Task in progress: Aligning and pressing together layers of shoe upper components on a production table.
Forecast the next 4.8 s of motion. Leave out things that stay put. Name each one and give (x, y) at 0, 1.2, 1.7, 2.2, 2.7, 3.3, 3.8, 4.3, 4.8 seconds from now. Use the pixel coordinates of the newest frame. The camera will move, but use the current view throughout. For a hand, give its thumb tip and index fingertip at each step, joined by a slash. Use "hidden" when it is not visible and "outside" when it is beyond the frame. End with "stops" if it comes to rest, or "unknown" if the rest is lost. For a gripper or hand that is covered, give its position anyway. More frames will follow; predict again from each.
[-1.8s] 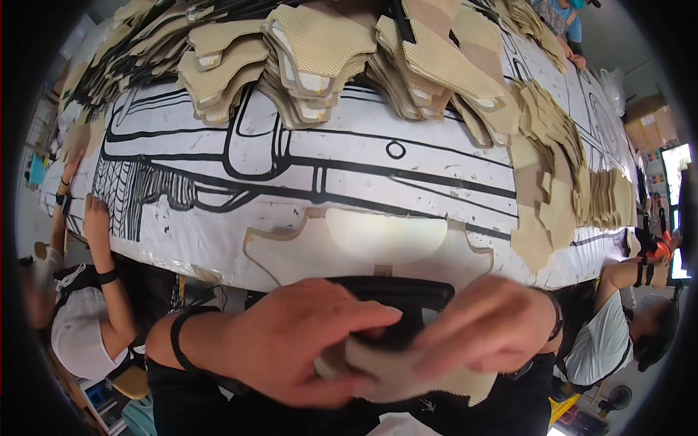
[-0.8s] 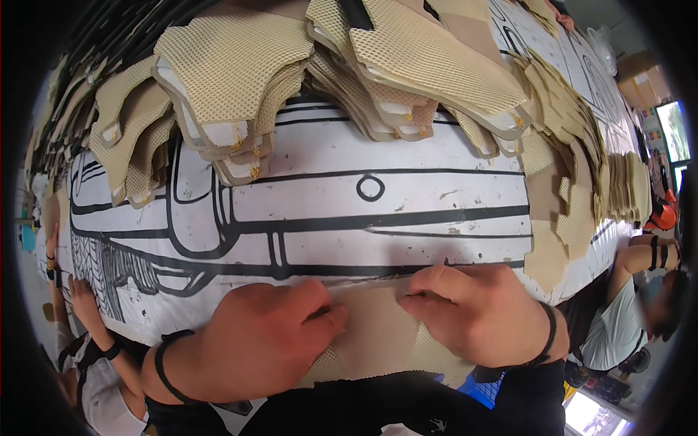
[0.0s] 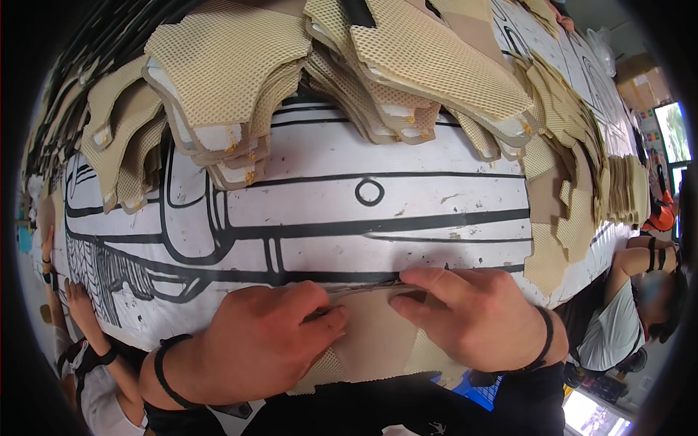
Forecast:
beige mesh shoe upper with tan center panel: (374, 336) (373, 334) (372, 332) (370, 330) (370, 329) (345, 322) (344, 312) (343, 287) (342, 288)
left hand: (321, 339)/(333, 320) (327, 328)/(339, 309) (358, 391)/(357, 354) (358, 372)/(366, 337) (364, 363)/(366, 339) (321, 371)/(354, 332) (347, 398)/(390, 335) (341, 379)/(393, 309) (337, 391)/(395, 316)
right hand: (424, 315)/(411, 298) (419, 313)/(395, 297) (416, 308)/(392, 285) (427, 309)/(412, 281) (424, 295)/(416, 283) (447, 341)/(437, 320) (449, 380)/(430, 376) (433, 354)/(429, 344) (440, 348)/(429, 344)

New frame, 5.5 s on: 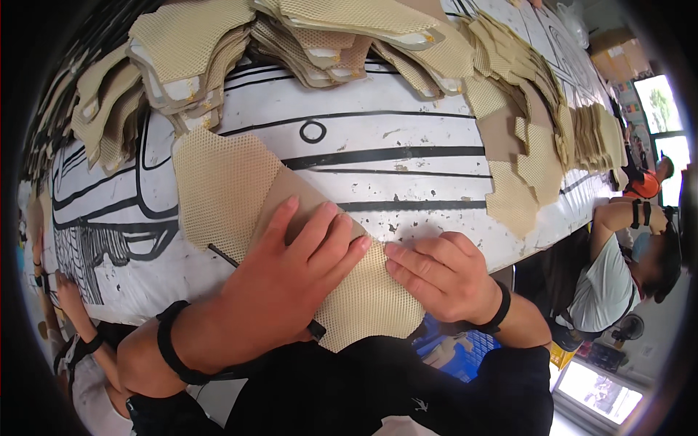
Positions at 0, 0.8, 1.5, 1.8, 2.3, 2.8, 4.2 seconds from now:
beige mesh shoe upper with tan center panel: (302, 229) (299, 237) (294, 234) (287, 258) (283, 264) (280, 269) (287, 251)
left hand: (315, 326)/(361, 246) (337, 362)/(346, 291) (308, 282)/(295, 239) (258, 307)/(258, 276) (237, 303)/(233, 295) (225, 299)/(221, 290) (192, 284)/(206, 269)
right hand: (415, 280)/(402, 260) (374, 353)/(377, 267) (374, 274)/(381, 237) (386, 285)/(396, 285) (295, 305)/(278, 303) (294, 308)/(277, 308) (284, 305)/(228, 296)

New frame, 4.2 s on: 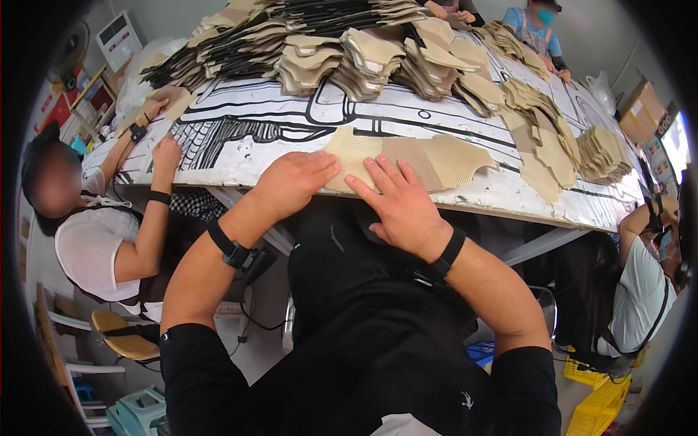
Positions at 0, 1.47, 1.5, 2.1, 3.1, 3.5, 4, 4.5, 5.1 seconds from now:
beige mesh shoe upper with tan center panel: (401, 163) (392, 161) (391, 163) (379, 154) stops
white shoe lining with black padded collar: hidden (430, 196) (429, 198) hidden (400, 198) (401, 197) hidden hidden hidden
left hand: (314, 180)/(337, 167) (391, 228)/(409, 175) (389, 228)/(408, 176) (377, 219)/(402, 163) (391, 217)/(401, 149) (392, 212)/(393, 145) (383, 224)/(404, 159) (368, 217)/(396, 172) (375, 212)/(394, 189)
right hand: (375, 227)/(351, 179) (440, 157)/(436, 152) (439, 161)/(434, 156) (431, 201)/(410, 190) (400, 190)/(393, 177) (396, 166)/(401, 161) (414, 208)/(397, 196) (421, 208)/(400, 195) (417, 222)/(405, 206)

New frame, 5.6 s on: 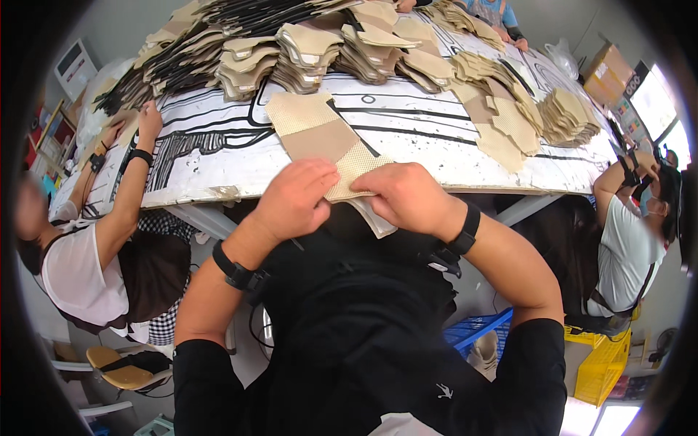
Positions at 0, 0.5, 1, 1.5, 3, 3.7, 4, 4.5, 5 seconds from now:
beige mesh shoe upper with tan center panel: (323, 145) (324, 147) (320, 150) (323, 152) (349, 150) (356, 152) (353, 154) (346, 152) (331, 154)
white shoe lining with black padded collar: (373, 216) (386, 227) (369, 236) (358, 231) (354, 178) (357, 182) (355, 184) (353, 182) (344, 184)
left hand: (322, 198)/(337, 177) (334, 203)/(351, 173) (318, 204)/(349, 180) (325, 215)/(344, 183) (343, 193)/(318, 137) (335, 164)/(337, 132) (338, 166)/(329, 131) (330, 170)/(317, 131) (306, 156)/(299, 126)
right hand: (380, 200)/(359, 187) (384, 236)/(370, 193) (383, 247)/(366, 191) (391, 237)/(365, 193) (380, 199)/(377, 127) (374, 162)/(368, 129) (367, 170)/(376, 126) (375, 143)/(401, 109) (378, 143)/(394, 103)

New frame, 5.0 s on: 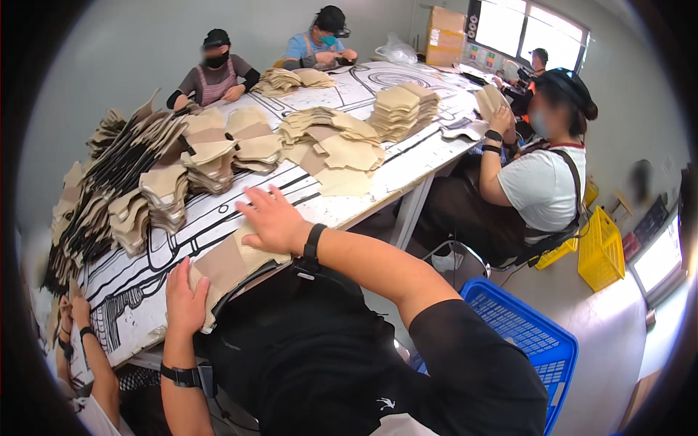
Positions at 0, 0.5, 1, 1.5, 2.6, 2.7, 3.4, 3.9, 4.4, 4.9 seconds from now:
beige mesh shoe upper with tan center panel: (224, 267) (219, 294) (242, 334) (271, 142) (206, 136) stops
left hand: (202, 281)/(186, 260) (163, 288)/(167, 301) (162, 285)/(180, 308) (193, 296)/(181, 267) (205, 293)/(194, 264) (201, 291)/(190, 264) (192, 276)/(182, 268) (190, 288)/(181, 276) (191, 278)/(187, 269) (210, 288)/(195, 273)
right hand: (246, 242)/(242, 203) (229, 262)/(246, 249) (278, 324)/(243, 297) (328, 147)/(317, 134) (257, 245)/(260, 221) (255, 251)/(259, 228) (247, 240)/(247, 219) (248, 256)/(246, 231) (250, 246)/(249, 221) (273, 247)/(269, 221)

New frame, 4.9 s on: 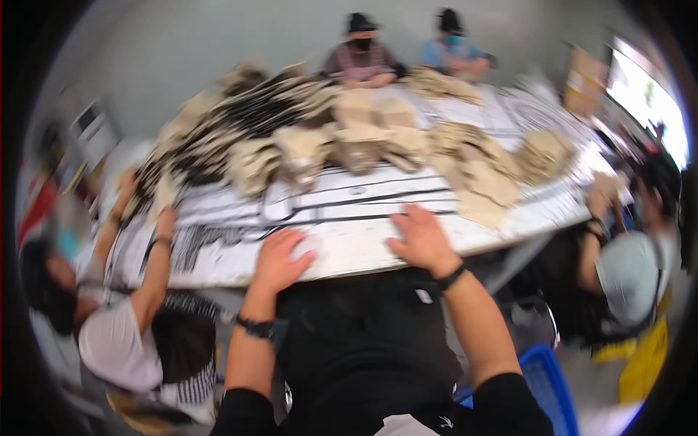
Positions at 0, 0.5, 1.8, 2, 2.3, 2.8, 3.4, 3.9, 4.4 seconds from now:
left hand: (312, 256)/(302, 237) (288, 252)/(279, 232) (313, 253)/(300, 236) (316, 252)/(303, 234) (316, 253)/(304, 235) (314, 252)/(301, 234) (308, 255)/(298, 236) (302, 259)/(292, 234) (300, 259)/(291, 234)
right hand: (390, 242)/(395, 216) (359, 236)/(366, 219) (390, 240)/(397, 206) (393, 240)/(400, 214) (397, 240)/(403, 215) (393, 241)/(401, 215) (391, 239)/(399, 216) (385, 241)/(393, 221) (384, 241)/(392, 221)

